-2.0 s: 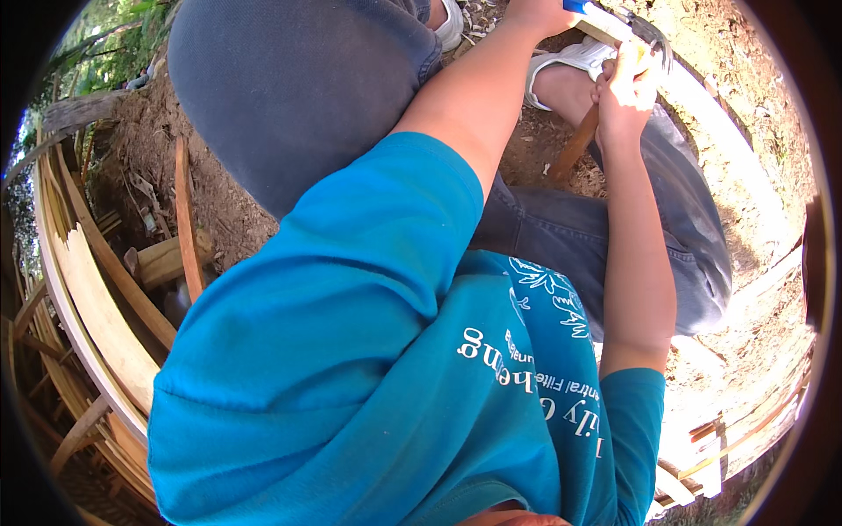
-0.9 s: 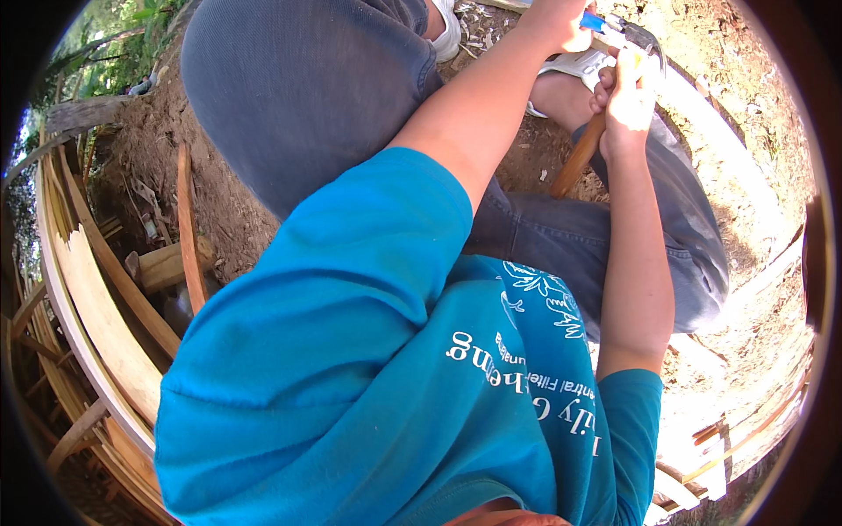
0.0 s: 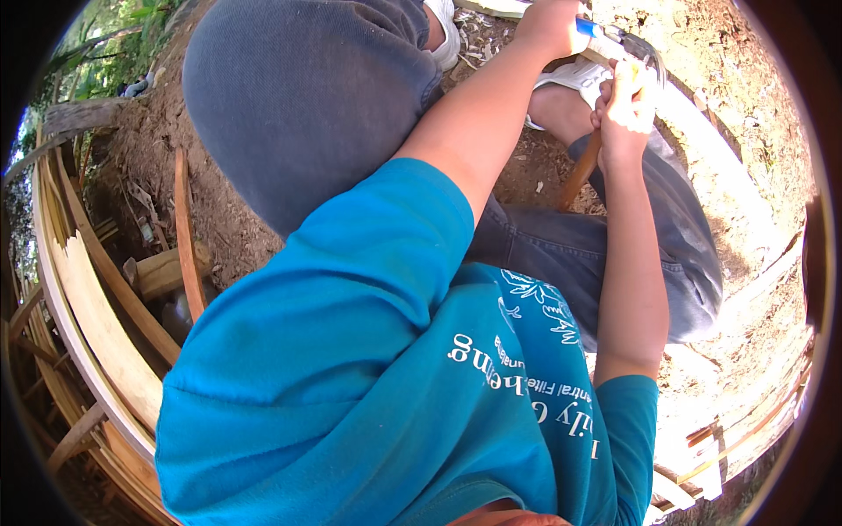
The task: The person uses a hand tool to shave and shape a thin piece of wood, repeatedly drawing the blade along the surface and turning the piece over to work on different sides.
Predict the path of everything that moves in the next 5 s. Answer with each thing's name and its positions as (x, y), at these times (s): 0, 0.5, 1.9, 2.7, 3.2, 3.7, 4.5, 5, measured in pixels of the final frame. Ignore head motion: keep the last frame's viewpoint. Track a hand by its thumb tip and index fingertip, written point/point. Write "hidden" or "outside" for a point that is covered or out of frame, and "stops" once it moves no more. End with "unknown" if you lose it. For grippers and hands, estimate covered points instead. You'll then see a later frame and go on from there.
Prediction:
right hand: (620, 66)/(608, 62) (644, 69)/(627, 63) (620, 68)/(609, 63) (614, 58)/(603, 54) (619, 55)/(607, 52) (615, 54)/(599, 50) (613, 54)/(597, 52) (608, 53)/(593, 50)

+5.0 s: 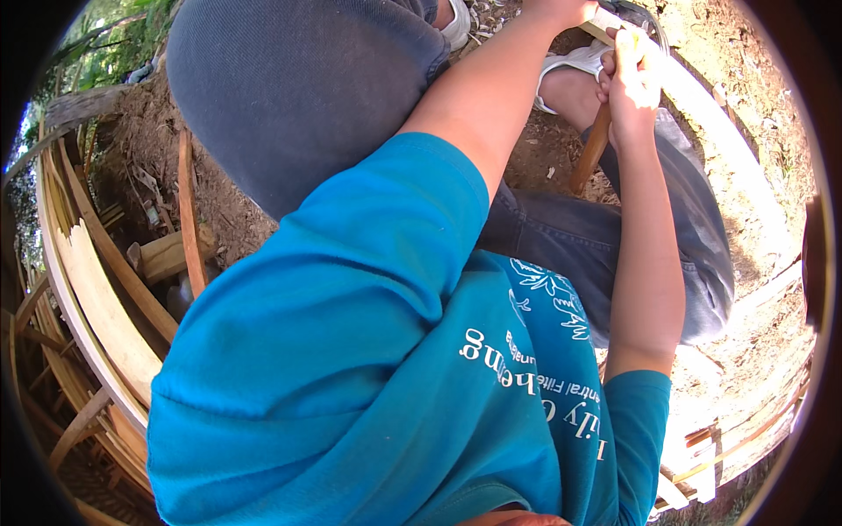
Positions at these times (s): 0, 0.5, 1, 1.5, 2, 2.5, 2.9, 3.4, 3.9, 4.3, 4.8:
claw hammer with wooden handle: (609, 100) (612, 95) (609, 92) (605, 95) (604, 99) (614, 104) (601, 111) (673, 111) (731, 183) (735, 195) (742, 201)
blue-handled chisel: hidden hidden hidden hidden (589, 26) (590, 8) (564, 14) (642, 51) (717, 89) (728, 102) (724, 96)
left hand: outside outside outside outside (594, 17)/(590, 11) (593, 5)/(590, 1) (577, 18)/(569, 14) (644, 57)/(649, 23) (618, 63)/(613, 7) (614, 64)/(615, 20) (607, 25)/(617, 12)
right hand: (624, 37)/(609, 34) (625, 34)/(613, 32) (616, 31)/(609, 30) (614, 33)/(602, 32) (621, 40)/(605, 35) (628, 44)/(613, 40) (610, 36)/(596, 35) (661, 42)/(679, 53) (768, 126)/(771, 141) (776, 145)/(777, 154) (779, 148)/(778, 150)

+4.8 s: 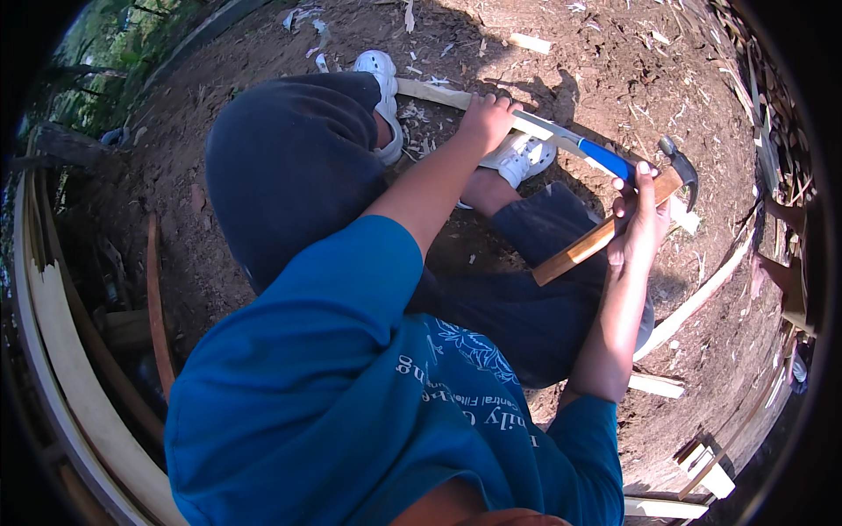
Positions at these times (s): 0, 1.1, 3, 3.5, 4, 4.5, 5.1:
claw hammer with wooden handle: (621, 222) (598, 212) (524, 156) (522, 145) (555, 192) (539, 194) (544, 194)
blue-handled chisel: (589, 150) (562, 139) (515, 111) (513, 101) (518, 95) (519, 97) (521, 102)
long pale wood strip: (553, 134) (551, 133) (490, 149) stops
left hand: (505, 121)/(514, 107) (486, 136)/(487, 99) (517, 112)/(514, 109) (516, 107)/(513, 99) (527, 102)/(518, 98) stops
right hand: (644, 165)/(646, 168) (610, 149)/(625, 152) (508, 107)/(514, 109) (504, 98)/(511, 96) (563, 125)/(559, 134) (541, 132)/(543, 144) (551, 131)/(548, 141)

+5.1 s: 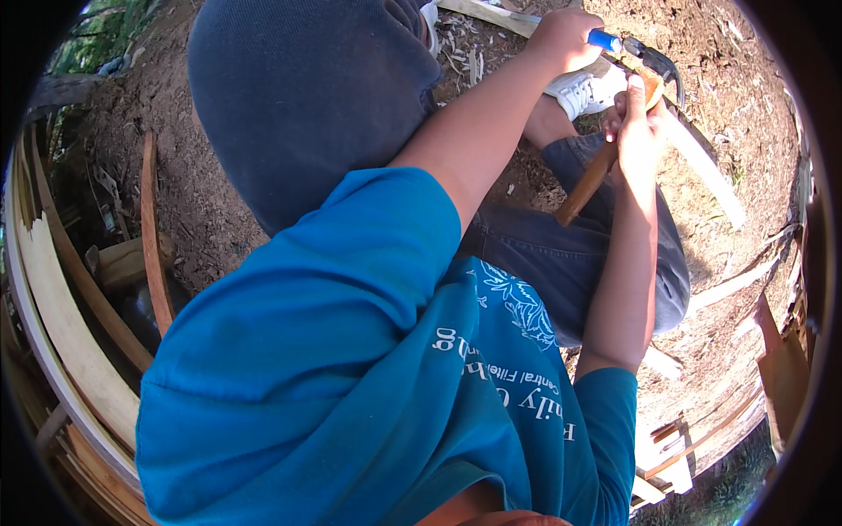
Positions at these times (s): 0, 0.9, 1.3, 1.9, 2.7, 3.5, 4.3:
claw hammer with wooden handle: (614, 142) (629, 151) (614, 138) (611, 141) (604, 143) (602, 140) (611, 146)
blue-handled chisel: (596, 38) (597, 33) (594, 30) (592, 35) (586, 37) (556, 54) (592, 36)
left hand: (596, 38)/(601, 33) (600, 38)/(599, 33) (596, 33)/(593, 29) (596, 36)/(601, 30) (592, 41)/(599, 24) (562, 63)/(561, 49) (590, 39)/(594, 31)
right hand: (635, 79)/(629, 88) (652, 92)/(642, 88) (626, 79)/(619, 81) (626, 76)/(622, 87) (619, 78)/(615, 92) (621, 74)/(617, 88) (633, 81)/(626, 88)

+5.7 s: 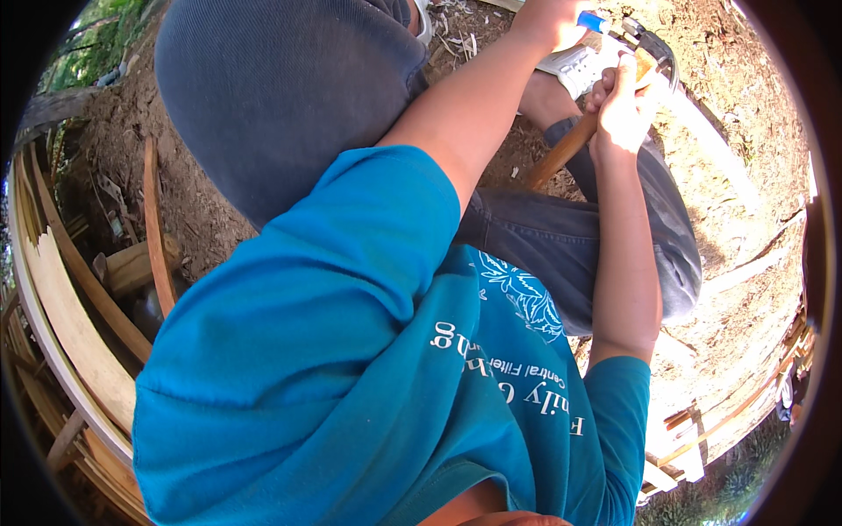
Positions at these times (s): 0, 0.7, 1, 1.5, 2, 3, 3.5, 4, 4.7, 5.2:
claw hammer with wooden handle: (597, 114) (592, 115) (593, 108) (595, 109) (590, 108) (580, 111) (578, 109) (582, 99) (581, 96) (576, 89)
blue-handled chisel: (585, 20) (578, 23) (577, 17) (580, 18) (578, 21) (568, 11) (563, 8) (560, 2) stops
left hand: (584, 20)/(591, 7) (587, 31)/(587, 13) (582, 23)/(582, 9) (588, 23)/(589, 11) (585, 23)/(582, 13) (572, 15)/(572, 11) (569, 9)/(568, 7) (566, 1)/outside outside outside
right hand: (618, 56)/(617, 65) (610, 56)/(607, 61) (607, 57)/(603, 65) (611, 60)/(605, 62) (609, 58)/(602, 61) (602, 50)/(592, 54) (592, 47)/(584, 51) (596, 40)/(590, 46) (592, 34)/(585, 41) (586, 25)/(584, 37)

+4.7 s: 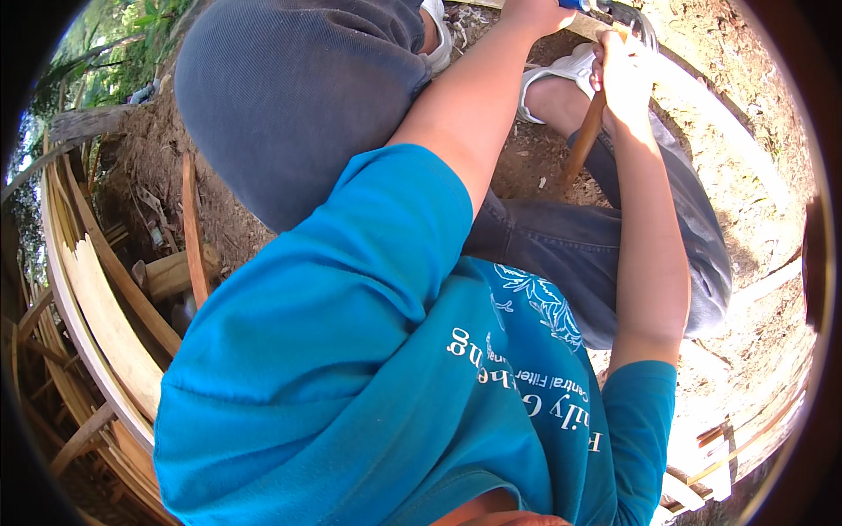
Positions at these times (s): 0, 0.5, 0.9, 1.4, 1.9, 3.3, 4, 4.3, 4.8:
claw hammer with wooden handle: (601, 100) (595, 93) (598, 96) (619, 102) (621, 103) (616, 99) (619, 91) (618, 103) (617, 96)
blue-handled chisel: (567, 3) (565, 3) (565, 3) (593, 9) (595, 4) (591, 1) (585, 1) (581, 2) outside
left hand: outside (569, 0)/outside (566, 5)/(568, 4) (595, 9)/(593, 3) (595, 6)/outside (588, 1)/outside (589, 1)/outside outside/(578, 1) outside
right hand: (604, 33)/(599, 42) (597, 24)/(597, 38) (594, 26)/(593, 38) (635, 37)/(623, 35) (640, 37)/(633, 42) (628, 32)/(621, 36) (633, 27)/(627, 30) (614, 33)/(609, 36) (616, 28)/(611, 31)

